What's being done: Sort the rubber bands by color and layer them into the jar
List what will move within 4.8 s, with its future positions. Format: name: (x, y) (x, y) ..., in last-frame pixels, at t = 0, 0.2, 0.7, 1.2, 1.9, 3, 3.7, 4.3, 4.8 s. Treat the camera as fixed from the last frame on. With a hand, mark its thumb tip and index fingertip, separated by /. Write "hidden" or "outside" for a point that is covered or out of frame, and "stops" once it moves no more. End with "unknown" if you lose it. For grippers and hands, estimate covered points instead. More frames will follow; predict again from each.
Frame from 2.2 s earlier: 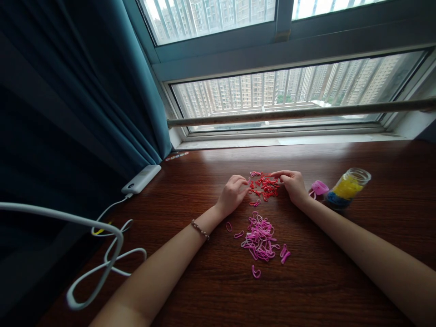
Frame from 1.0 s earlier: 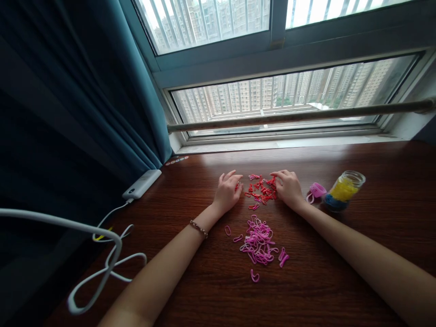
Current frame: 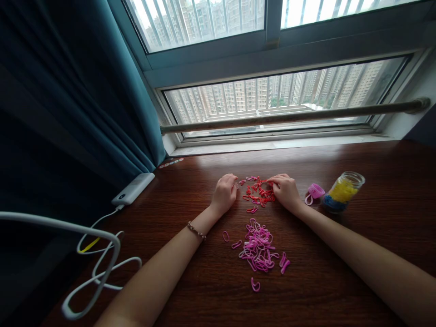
left hand: (237, 185)/(241, 179) (241, 188)/(245, 180) (239, 187)/(244, 187) (238, 185)/(239, 183) (251, 197)/(251, 198) (251, 192)/(253, 182) (251, 193)/(249, 182) (278, 230)/(279, 231) (236, 186)/(237, 184)
right hand: (274, 184)/(266, 184) (272, 182)/(266, 181) (271, 180)/(268, 180) (267, 181)/(267, 181) (257, 202)/(257, 201) (258, 233)/(252, 231) (256, 188)/(253, 181) (267, 178)/(268, 177) (256, 215)/(254, 216)

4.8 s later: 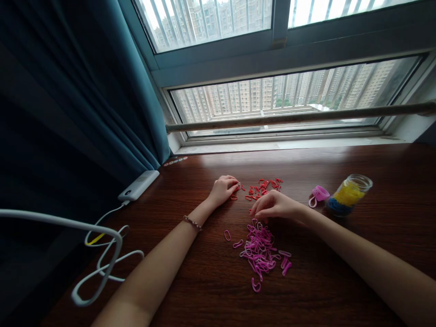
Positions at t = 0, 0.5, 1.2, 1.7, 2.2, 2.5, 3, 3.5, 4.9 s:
left hand: (238, 185)/(239, 183) (237, 185)/(235, 185) (233, 183)/(236, 183) (240, 186)/(237, 187) (251, 194)/(249, 188) (254, 197)/(252, 188) (230, 179)/(233, 180) (241, 191)/(245, 190) (268, 240)/(274, 241)
right hand: (258, 215)/(256, 217) (259, 208)/(256, 208) (263, 212)/(257, 209) (256, 203)/(251, 201) (256, 199)/(245, 194) (256, 197)/(253, 197) (254, 214)/(249, 215) (274, 185)/(267, 176) (267, 184)/(266, 182)

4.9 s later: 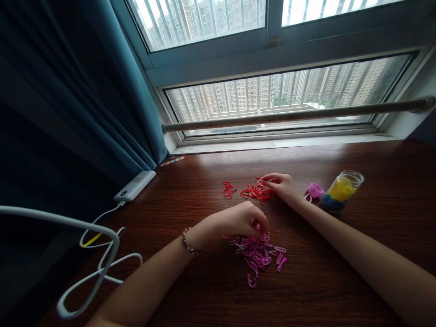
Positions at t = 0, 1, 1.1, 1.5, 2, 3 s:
left hand: (263, 236)/(269, 238) (234, 185)/(233, 187) (223, 185)/(224, 184) (236, 196)/(240, 193) (244, 206)/(240, 191) (234, 182)/(237, 179)
right hand: (263, 182)/(262, 180) (257, 220)/(254, 217) (256, 232)/(252, 229) (255, 195)/(254, 202) (269, 180)/(268, 176) (270, 179)/(264, 179)

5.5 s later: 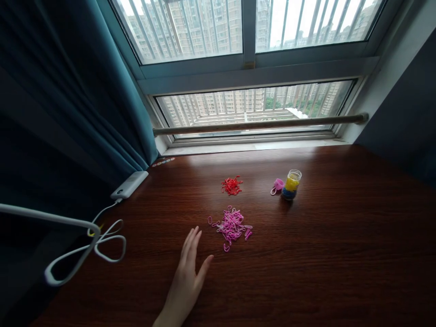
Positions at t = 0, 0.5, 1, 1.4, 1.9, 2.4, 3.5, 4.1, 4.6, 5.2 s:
clear plastic jar: (292, 184) (292, 184) (292, 184) (289, 180) (281, 198) (270, 211) (260, 220) (260, 223) (260, 221) (261, 219)
pile of pink rubber bands: (232, 224) (232, 224) (232, 224) (232, 224) (233, 223) (236, 222) (238, 225) (241, 227) (239, 224) (239, 224)
left hand: (207, 254)/(201, 230) (210, 256)/(208, 234) (217, 253)/(212, 221) (227, 248)/(222, 215) (231, 238)/(226, 207) (232, 226)/(235, 216) (245, 219)/(246, 218) (247, 218)/(248, 219) (247, 215)/(244, 205) (242, 207)/(241, 203)

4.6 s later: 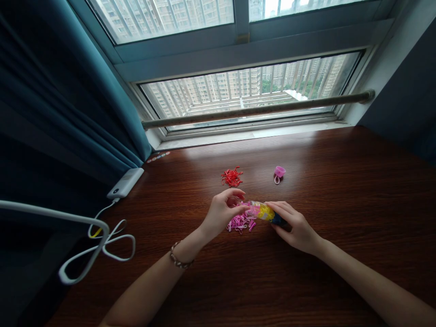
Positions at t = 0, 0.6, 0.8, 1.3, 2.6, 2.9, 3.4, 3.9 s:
clear plastic jar: (264, 213) (264, 210) (264, 210) (267, 211) (231, 192) (215, 203) (216, 204) (220, 208)
pile of pink rubber bands: (242, 220) (242, 221) (242, 221) (242, 221) (242, 221) (238, 220) (233, 217) (236, 216)
left hand: (250, 208)/(246, 197) (244, 200)/(243, 196) (248, 205)/(248, 204) (252, 216)/(255, 198) (238, 204)/(233, 191) (217, 209)/(213, 198) (218, 209)/(215, 197) (220, 212)/(220, 200)
right hand: (277, 223)/(266, 204) (277, 221)/(267, 203) (277, 221)/(267, 204) (277, 222)/(268, 203) (253, 215)/(251, 195) (241, 231)/(238, 206) (242, 212)/(240, 214) (238, 204)/(239, 202)

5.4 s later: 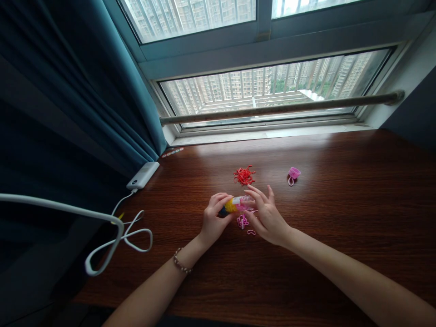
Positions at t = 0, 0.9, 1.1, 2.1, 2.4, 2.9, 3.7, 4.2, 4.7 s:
clear plastic jar: (234, 205) (222, 197) (226, 199) (235, 203) (235, 204) (235, 205) (237, 202) (305, 190) (301, 197)
pile of pink rubber bands: (244, 221) (245, 217) (244, 222) (252, 223) (252, 223) (252, 223) (252, 223) (255, 222) (262, 220)
left hand: (236, 211)/(234, 198) (224, 203)/(223, 195) (227, 206)/(224, 195) (234, 210)/(234, 197) (234, 211)/(234, 197) (235, 211)/(234, 198) (239, 210)/(241, 199) (240, 243)/(244, 204) (259, 222)/(258, 214)
right hand: (248, 212)/(244, 195) (247, 213)/(245, 198) (242, 231)/(239, 218) (252, 200)/(253, 196) (252, 201)/(250, 194) (254, 199)/(247, 200) (243, 220)/(245, 190) (304, 202)/(307, 184) (304, 209)/(305, 191)

